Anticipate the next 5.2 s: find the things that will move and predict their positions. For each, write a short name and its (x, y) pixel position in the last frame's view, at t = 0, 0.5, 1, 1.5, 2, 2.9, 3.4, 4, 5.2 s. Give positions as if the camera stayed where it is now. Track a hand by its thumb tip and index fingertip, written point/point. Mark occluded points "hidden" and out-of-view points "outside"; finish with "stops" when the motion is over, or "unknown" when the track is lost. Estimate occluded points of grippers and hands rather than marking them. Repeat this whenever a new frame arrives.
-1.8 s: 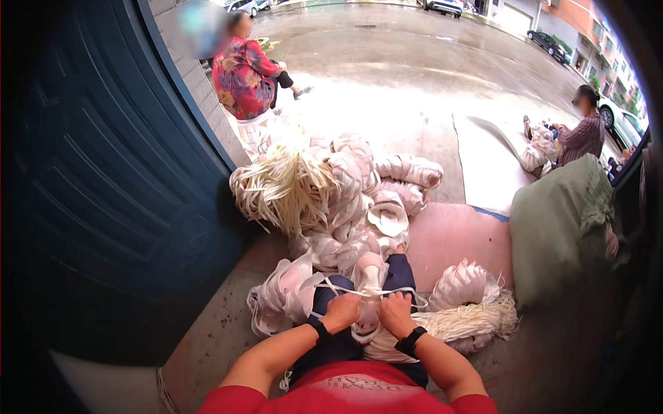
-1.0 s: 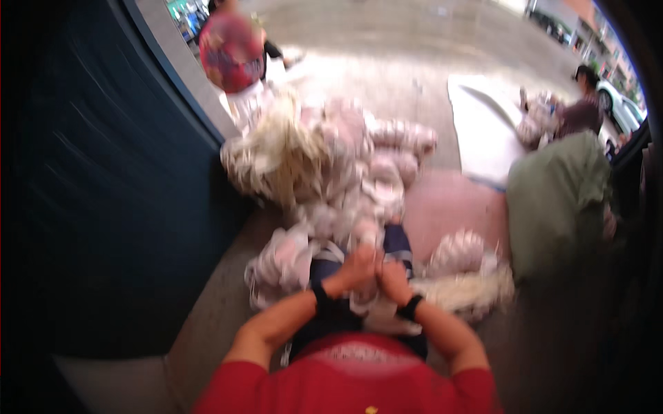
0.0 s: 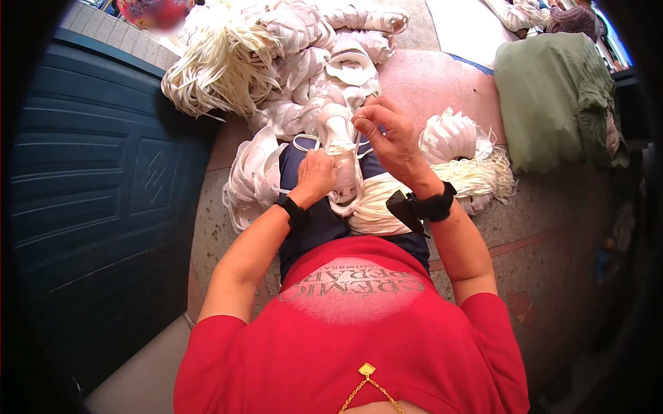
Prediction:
left hand: (332, 169)/(328, 169) (341, 167)/(339, 165) (340, 169)/(338, 165) (344, 163)/(341, 164) (347, 161)/(342, 154) (338, 110)/(339, 117) (332, 110)/(334, 115) (331, 134)/(328, 128) (246, 154)/(246, 153)
right hand: (356, 126)/(358, 125) (355, 176)/(355, 169) (364, 173)/(365, 170) (367, 167)/(362, 152) (365, 143)/(367, 135) (360, 160)/(363, 163) (357, 157)/(358, 163) (346, 163)/(346, 169) (374, 135)/(367, 142)

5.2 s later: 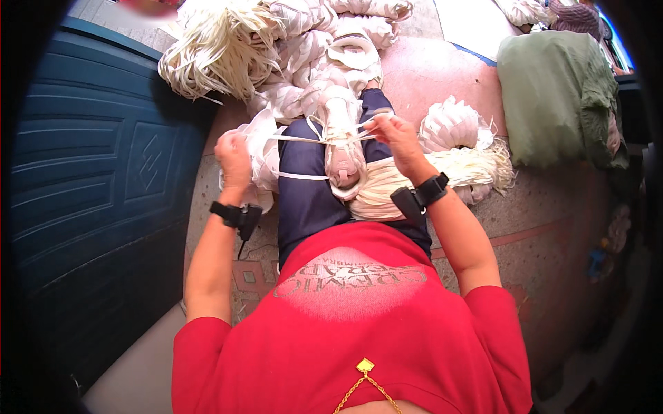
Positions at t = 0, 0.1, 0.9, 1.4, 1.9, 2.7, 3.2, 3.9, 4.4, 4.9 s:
left hand: (246, 135)/(245, 134) (232, 135)/(231, 135) (335, 141)/(328, 133) (335, 140)/(328, 132) (344, 126)/(342, 126) (334, 133)/(334, 131) (291, 123)/(295, 129) (200, 144)/(206, 145) (124, 162)/(130, 156) (123, 140)/(130, 136)
right hand: (379, 118)/(372, 124) (393, 113)/(383, 119) (417, 125)/(405, 133) (414, 125)/(404, 136) (411, 127)/(401, 129) (558, 161)/(557, 161) (500, 130)/(496, 125) (380, 121)/(389, 124) (360, 147)/(367, 150) (365, 142)/(372, 146)

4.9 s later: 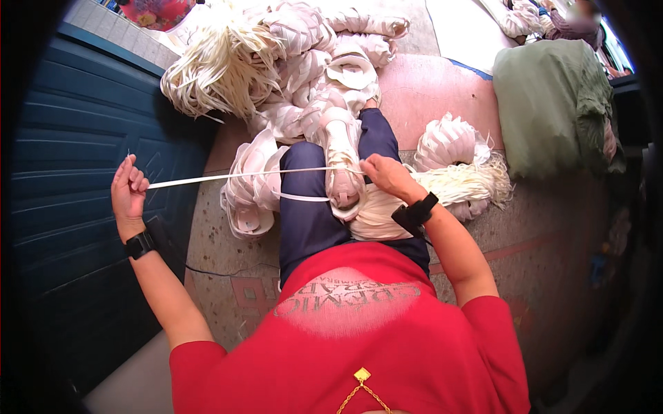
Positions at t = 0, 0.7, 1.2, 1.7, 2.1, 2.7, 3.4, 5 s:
pale pink shoe upper: (344, 166) (342, 168) (343, 168) (343, 166) (343, 165) (341, 164) (343, 165) (337, 141)
white flat shoelace: (340, 168) (342, 165) (343, 165) (343, 163) (343, 162) (343, 164) (345, 163) (320, 157)
left hand: (128, 158)/(134, 154) (320, 176)/(319, 181) (325, 171)/(320, 175) (328, 171)/(323, 174) (330, 171)/(327, 175) (330, 182)/(328, 177) (325, 169)/(324, 167) (369, 161)/(368, 156)

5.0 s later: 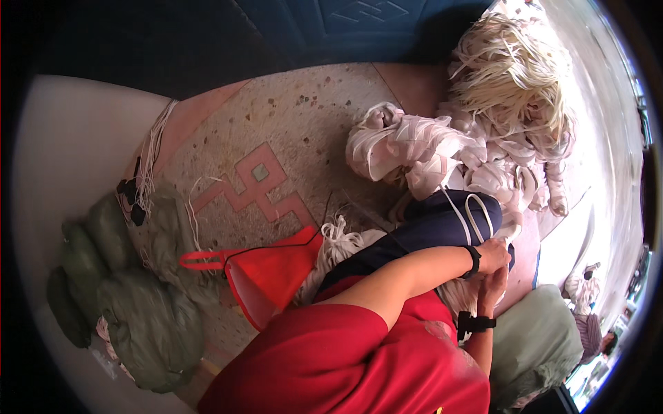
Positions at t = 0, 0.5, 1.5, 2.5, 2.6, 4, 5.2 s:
pale pink shoe upper: (506, 233) (494, 248) (494, 246) (485, 240) (485, 240) (484, 234) (492, 251)
white flat shoelace: (481, 215) (485, 239) (483, 241) (481, 235) (480, 235) (482, 233) (497, 254)
left hand: (497, 265)/(499, 261) (379, 177)/(379, 177) (329, 215)/(329, 214) (344, 217)/(344, 216) (344, 216)/(344, 215) (348, 207)/(347, 203) (496, 254)/(497, 252)

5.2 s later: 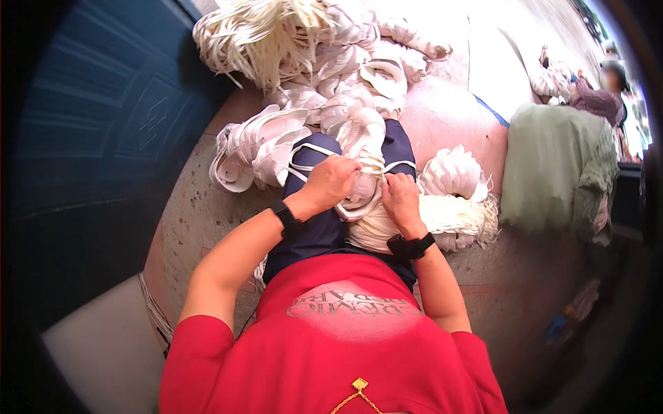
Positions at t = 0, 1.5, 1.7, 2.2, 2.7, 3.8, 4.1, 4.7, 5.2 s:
pale pink shoe upper: (363, 171) (364, 183) (360, 183) (365, 169) (363, 168) (364, 171) (364, 171) (385, 178) (380, 178)
white flat shoelace: (369, 168) (465, 187) (509, 197) (375, 166) (367, 169) (375, 173) (397, 177) (407, 169) (370, 171)
left hand: (355, 174)/(357, 170) (402, 169)/(399, 158) (395, 174)/(396, 161) (348, 162)/(357, 154) (342, 176)/(338, 175) (347, 153)/(338, 160) (355, 153)/(352, 155) (371, 139)/(372, 149) (324, 140)/(321, 147)
right hand: (385, 184)/(387, 178) (512, 182)/(511, 180) (589, 229)/(583, 208) (408, 177)/(402, 182) (362, 185)/(355, 181) (422, 193)/(419, 206) (554, 182)/(553, 189) (537, 128)/(526, 124) (391, 190)/(390, 192)

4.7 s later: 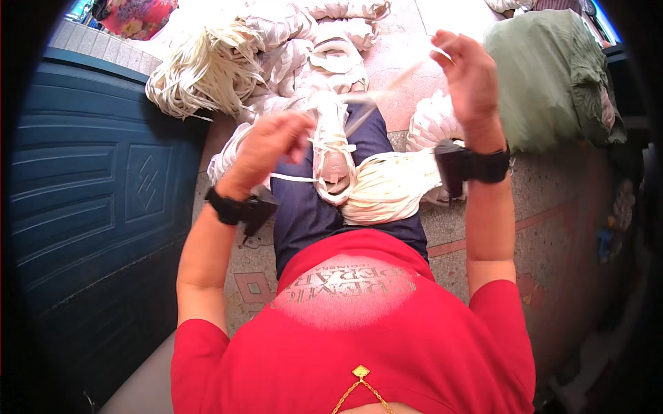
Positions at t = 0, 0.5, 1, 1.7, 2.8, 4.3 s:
pale pink shoe upper: (333, 151) (338, 153) (332, 153) (329, 150) (332, 137) (309, 132)
white flat shoelace: (338, 135) (341, 147) (332, 146) (327, 146) (332, 141) (316, 139)
left hand: (302, 121)/(310, 130) (279, 139)/(283, 146) (314, 162)/(315, 161) (311, 164)/(310, 168) (331, 170)/(328, 165) (198, 162)/(199, 163)
right hand: (466, 30)/(450, 32) (365, 160)/(366, 161) (347, 164)/(348, 162) (353, 160)/(350, 153) (354, 162)/(351, 158) (338, 148)/(339, 142)

